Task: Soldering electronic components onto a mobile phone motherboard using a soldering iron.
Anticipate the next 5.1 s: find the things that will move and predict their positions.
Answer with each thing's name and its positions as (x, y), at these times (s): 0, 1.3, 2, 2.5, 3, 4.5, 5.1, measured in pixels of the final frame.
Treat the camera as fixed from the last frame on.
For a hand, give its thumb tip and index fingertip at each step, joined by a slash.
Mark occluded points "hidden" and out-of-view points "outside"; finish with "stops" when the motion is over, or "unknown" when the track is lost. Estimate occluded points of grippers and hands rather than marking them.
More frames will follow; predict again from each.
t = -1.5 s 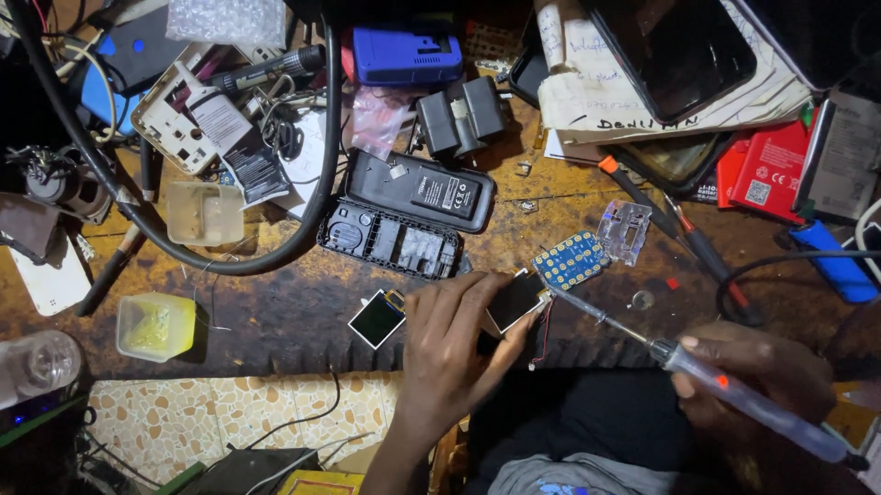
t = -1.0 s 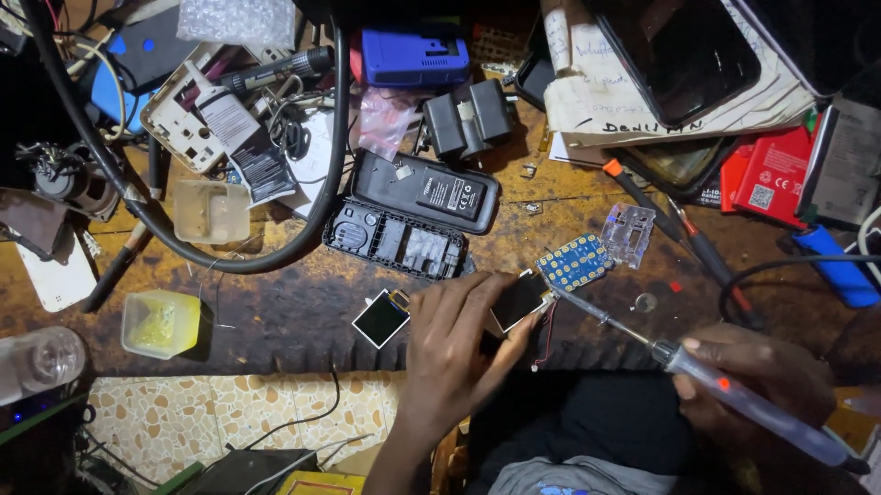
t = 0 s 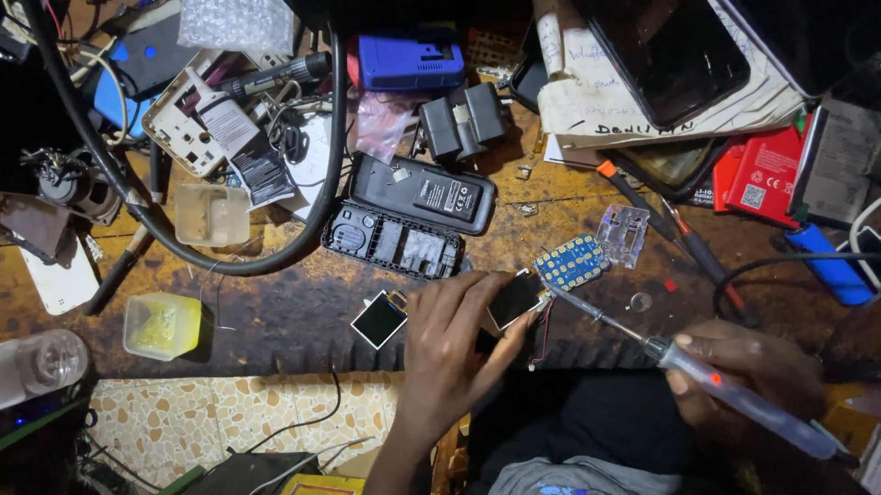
right hand: (669, 365)/(683, 351) (668, 382)/(683, 345) (662, 372)/(673, 343) (664, 362)/(678, 344) (666, 369)/(679, 343) (665, 378)/(678, 348) (697, 358)/(695, 380)

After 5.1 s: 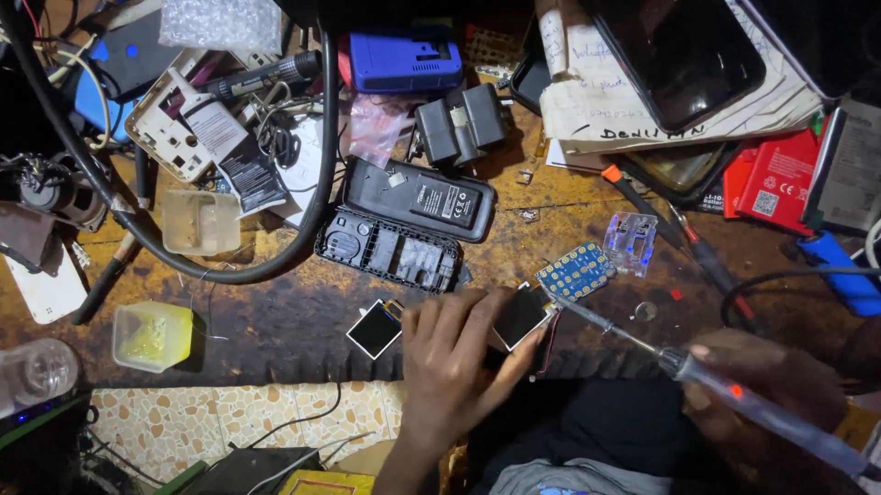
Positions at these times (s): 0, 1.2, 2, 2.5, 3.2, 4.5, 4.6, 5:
soldering iron with translucent handle: (727, 391) (731, 399) (726, 399) (731, 396) (724, 401) (742, 399) stops
right hand: (705, 363)/(702, 386) (702, 394)/(701, 394) (708, 420)/(693, 376) (795, 398)/(813, 394) (699, 437)/(698, 357) (718, 405)/(712, 387) (773, 428)/(757, 384) (752, 367)/(717, 412)

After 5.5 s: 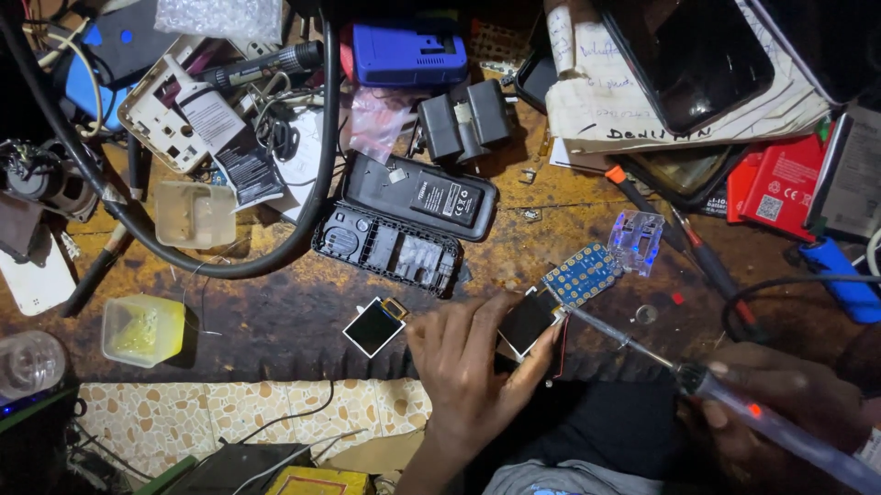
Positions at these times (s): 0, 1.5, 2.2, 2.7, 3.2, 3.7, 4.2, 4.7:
right hand: (751, 416)/(712, 368) (706, 428)/(708, 364) (715, 433)/(713, 364) (713, 433)/(716, 367) (715, 418)/(716, 373) (724, 438)/(712, 364) (722, 424)/(714, 371) (730, 415)/(716, 370)

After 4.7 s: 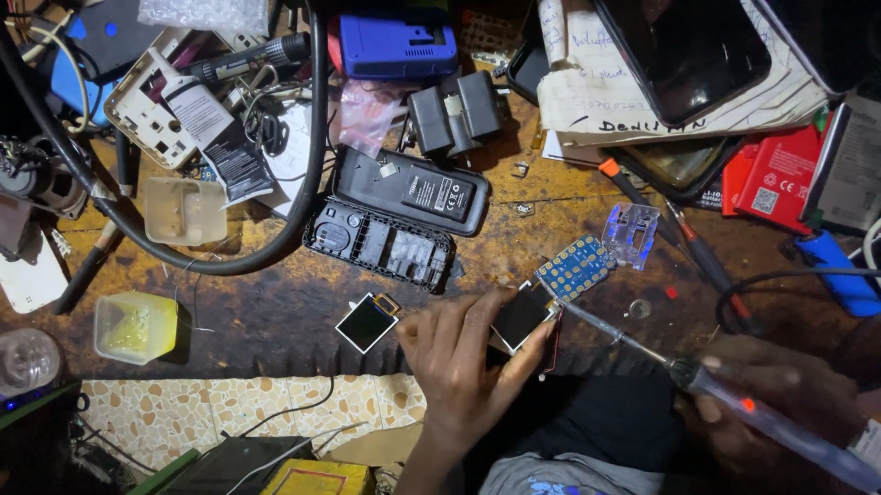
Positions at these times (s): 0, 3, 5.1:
right hand: (721, 409)/(708, 365) (694, 410)/(701, 364) (727, 385)/(737, 373)

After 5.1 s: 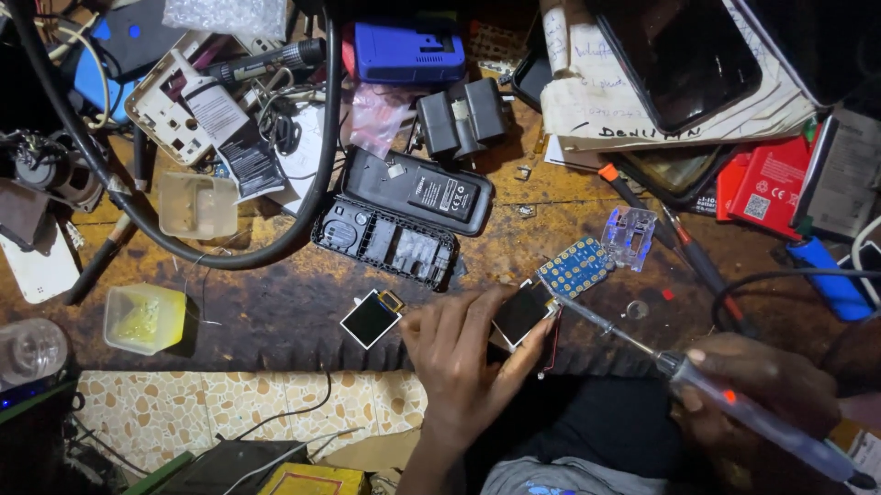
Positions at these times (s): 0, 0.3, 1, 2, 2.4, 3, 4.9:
soldering iron with translucent handle: (721, 393) (721, 396) (720, 395) (715, 394) (714, 393) (717, 394) (759, 390)
left hand: (548, 320)/(510, 292) (546, 322)/(511, 295) (546, 322)/(509, 296) (546, 323)/(511, 295) (547, 322)/(510, 295) (545, 322)/(509, 297) outside/(477, 488)
right hand: (726, 387)/(736, 375) (750, 416)/(704, 377) (683, 387)/(694, 356) (677, 382)/(690, 354) (677, 389)/(692, 354) (677, 387)/(693, 357) (744, 392)/(769, 361)

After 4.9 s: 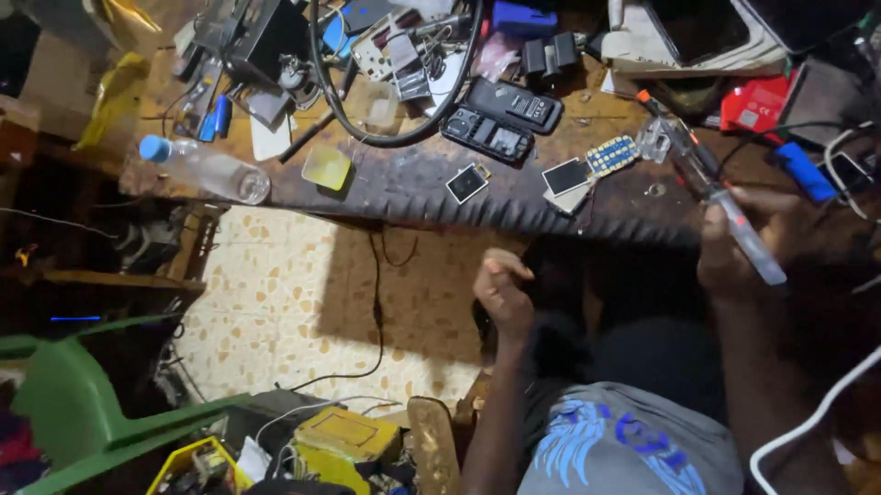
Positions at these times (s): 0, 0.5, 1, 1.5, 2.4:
blue phone motherboard with attached screen: (597, 164) (597, 164) (597, 164) (597, 164) (553, 171)
small white-framed LCD screen with orange ribbon: (467, 183) (467, 183) (463, 189) (418, 166) (435, 158)
left hand: (491, 265)/(524, 274) (499, 274)/(501, 273) (470, 201)/(443, 170) (421, 172)/(407, 162) (551, 192)/(542, 151)
right hand: (719, 213)/(741, 201) (709, 219)/(728, 206) (703, 217)/(722, 207) (711, 216)/(727, 203) (715, 207)/(732, 200)

